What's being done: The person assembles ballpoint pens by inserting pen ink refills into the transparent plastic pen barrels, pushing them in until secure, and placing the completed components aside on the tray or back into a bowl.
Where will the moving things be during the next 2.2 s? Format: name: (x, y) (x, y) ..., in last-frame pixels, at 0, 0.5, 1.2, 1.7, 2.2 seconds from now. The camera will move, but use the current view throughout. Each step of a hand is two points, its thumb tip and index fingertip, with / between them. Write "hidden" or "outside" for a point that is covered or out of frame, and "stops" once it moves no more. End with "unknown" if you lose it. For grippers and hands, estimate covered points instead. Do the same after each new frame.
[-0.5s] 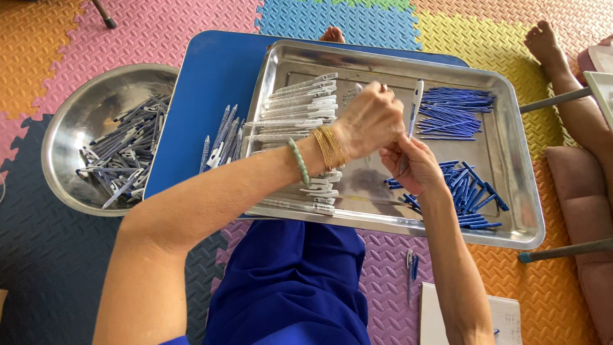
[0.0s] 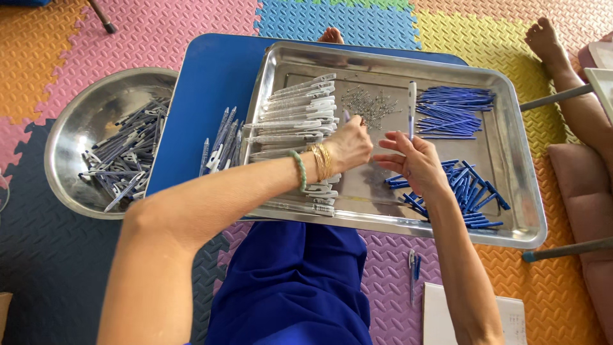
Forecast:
clear pen with white and blue ends: (412, 111) (391, 120) (409, 122) (392, 132) (397, 129)
clear pen with blue refill: (352, 137) (345, 143) (362, 148) (344, 128) (366, 117)
left hand: (350, 147)/(347, 149) (345, 145)/(339, 147) (352, 153)/(348, 155) (342, 130)/(343, 134) (369, 113)/(335, 42)
right hand: (399, 131)/(387, 135) (382, 143)/(374, 143) (395, 144)/(388, 141) (377, 158)/(369, 153) (384, 153)/(370, 154)

